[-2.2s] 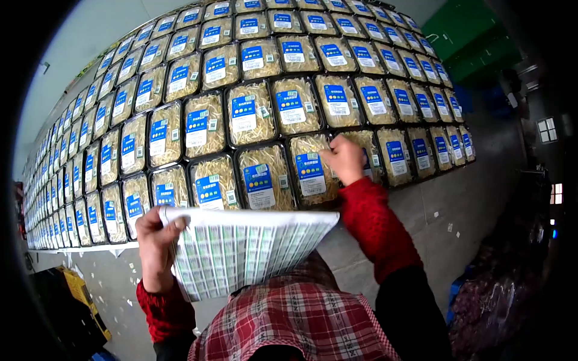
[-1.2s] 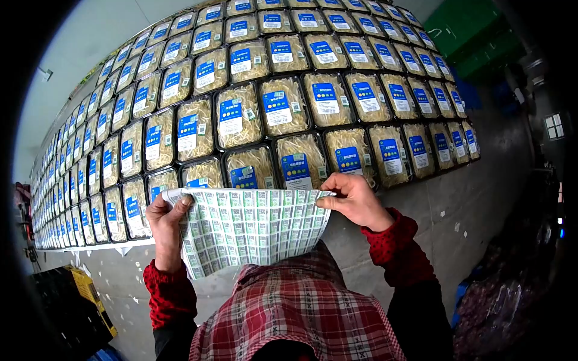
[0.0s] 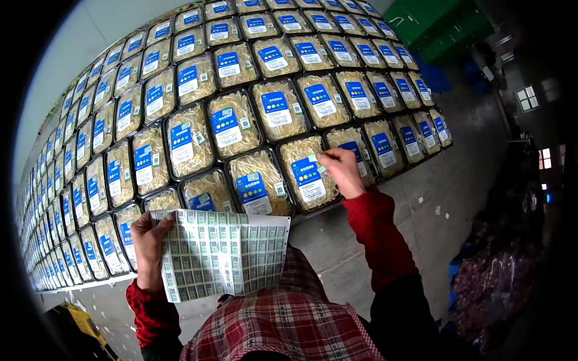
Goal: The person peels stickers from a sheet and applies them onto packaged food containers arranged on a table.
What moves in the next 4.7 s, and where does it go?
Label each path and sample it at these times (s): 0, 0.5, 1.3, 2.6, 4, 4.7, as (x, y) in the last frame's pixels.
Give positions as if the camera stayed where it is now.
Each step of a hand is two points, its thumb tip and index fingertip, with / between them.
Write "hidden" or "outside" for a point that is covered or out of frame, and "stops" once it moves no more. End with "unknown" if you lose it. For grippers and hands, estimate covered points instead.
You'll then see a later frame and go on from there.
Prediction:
white sheet of green stickers: (224, 254) (229, 250) (280, 209) (381, 219) (402, 162) (400, 163)
left hand: (170, 216)/(168, 220) (174, 213)/(171, 212) (227, 163)/(224, 162) (341, 203)/(335, 211) (375, 120)/(374, 124) (375, 122)/(374, 123)
right hand: (319, 156)/(319, 161) (364, 142)/(368, 143) (384, 134)/(387, 124) (406, 138)/(404, 128) (433, 122)/(432, 123) (449, 116)/(450, 116)

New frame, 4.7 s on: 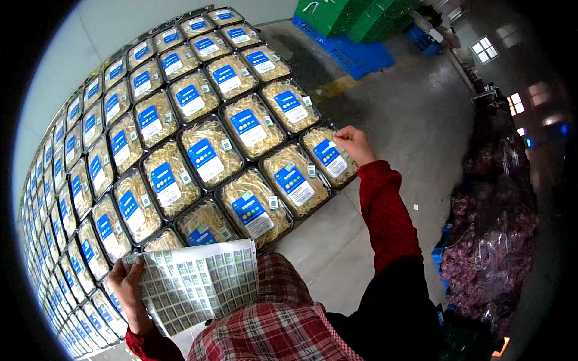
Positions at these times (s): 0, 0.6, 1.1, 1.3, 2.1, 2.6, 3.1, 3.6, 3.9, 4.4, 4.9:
white sheet of green stickers: (199, 284) (198, 273) (194, 260) (193, 258) (175, 287) (173, 285) (174, 252) (181, 239) (183, 234) (152, 242) (120, 274)
left hand: (138, 259)/(137, 261) (141, 253)/(139, 256) (138, 244)/(138, 247) (141, 245)/(138, 246) (117, 272)/(119, 277) (115, 270)/(116, 270) (108, 234)/(109, 237) (117, 224)/(116, 225) (120, 218)/(117, 220) (113, 235)/(114, 239) (102, 269)/(101, 282)
right hand: (335, 137)/(338, 136) (297, 102)/(299, 91) (289, 87)/(288, 71) (247, 108)/(242, 94) (277, 202)/(274, 197) (273, 195)/(266, 188) (317, 104)/(318, 98) (309, 96)/(309, 93) (306, 97)/(303, 94) (197, 151)/(188, 127) (123, 243)/(110, 228)

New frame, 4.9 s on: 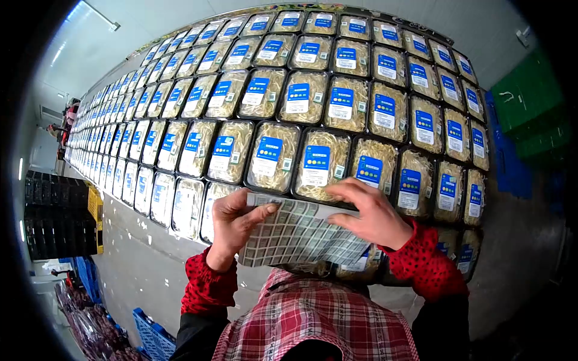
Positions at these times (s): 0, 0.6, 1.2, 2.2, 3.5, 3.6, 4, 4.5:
white sheet of green stickers: (300, 233) (247, 247) (219, 228) (232, 219) (189, 186) (182, 183) (168, 173) (167, 165)
left hand: (273, 206)/(256, 214) (234, 213)/(232, 215) (209, 179)/(212, 185) (195, 167)/(197, 181) (164, 159)/(167, 163) (164, 156)/(167, 160) (153, 153)/(157, 157) (160, 153)/(161, 151)
right hand: (332, 213)/(332, 189) (249, 211)/(247, 203) (223, 187)/(223, 183) (361, 153)/(370, 151) (261, 105)/(268, 91) (247, 99)/(252, 84) (222, 80)/(229, 70) (186, 97)/(186, 91)

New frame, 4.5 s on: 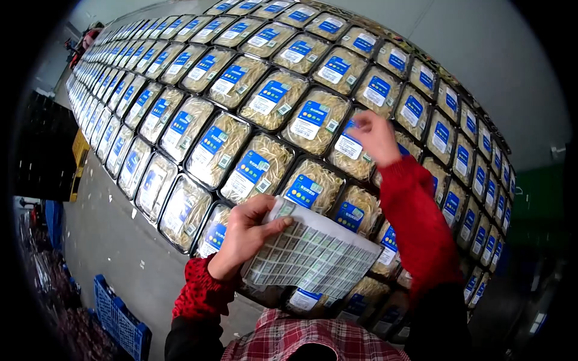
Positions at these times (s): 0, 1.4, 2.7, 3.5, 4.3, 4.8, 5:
white sheet of green stickers: (307, 253) (319, 252) (343, 270) (343, 262) (364, 277) (423, 300) (442, 302)
left hand: (289, 223)/(284, 215) (289, 203)/(287, 210) (289, 222)/(291, 220) (301, 214)/(298, 217) (340, 234)/(332, 236) (419, 269)/(413, 272) (442, 275)/(437, 277)
right hand: (341, 139)/(341, 126) (387, 252)/(391, 233) (388, 255)/(390, 254) (439, 181)/(443, 187) (478, 212)/(482, 212) (478, 216)/(487, 213) (489, 230)/(493, 223)

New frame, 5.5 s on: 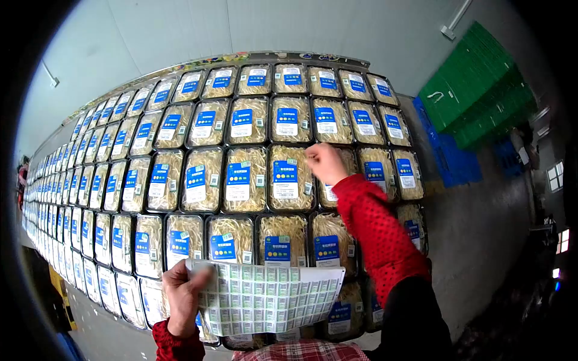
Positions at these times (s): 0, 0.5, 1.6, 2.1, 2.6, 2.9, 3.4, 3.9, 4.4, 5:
white sheet of green stickers: (269, 297) (258, 294) (312, 280) (320, 280) (326, 279) (336, 273) (341, 249) (342, 239) (327, 232) (289, 251)
left hand: (205, 272)/(206, 270) (204, 262)/(205, 259) (267, 249)/(266, 251) (267, 250)/(263, 245) (277, 247)/(273, 250) (289, 243)/(285, 245) (296, 226)/(293, 225) (303, 216)/(300, 216) (283, 216)/(283, 215) (256, 234)/(234, 253)
right hand: (307, 164)/(309, 155) (297, 165)/(300, 162) (326, 254)/(327, 254) (389, 166)/(388, 167) (416, 155)/(418, 158) (406, 158)/(413, 154) (397, 115)/(400, 106) (375, 108)/(376, 98) (355, 114)/(356, 103) (297, 230)/(289, 215)

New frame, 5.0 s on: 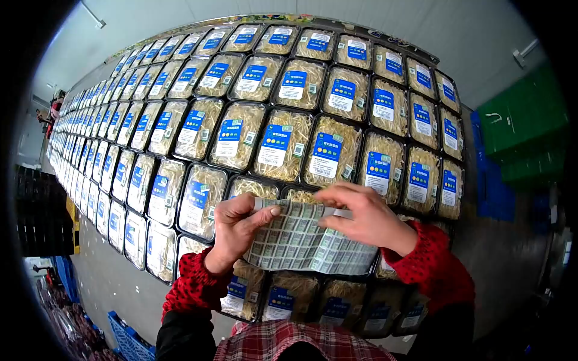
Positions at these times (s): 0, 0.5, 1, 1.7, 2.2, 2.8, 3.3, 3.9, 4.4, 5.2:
white sheet of green stickers: (307, 238) (274, 246) (277, 234) (278, 226) (264, 224) (231, 222) (193, 207) (159, 178) (168, 207) (142, 175)
left hand: (277, 210)/(247, 224) (245, 200)/(237, 222) (223, 186)/(214, 207) (231, 183)/(231, 197) (221, 186)/(219, 201) (194, 191)/(197, 203) (170, 189)/(171, 193) (152, 169)/(149, 169) (148, 181)/(147, 184) (129, 161)/(131, 159)
right hand: (323, 218)/(320, 199) (268, 208)/(268, 202) (392, 98)/(394, 103) (366, 79)/(372, 82) (349, 84)/(361, 80) (302, 73)/(312, 64) (266, 65)/(274, 57) (148, 156)/(150, 152) (148, 144)/(151, 143) (227, 64)/(234, 63)

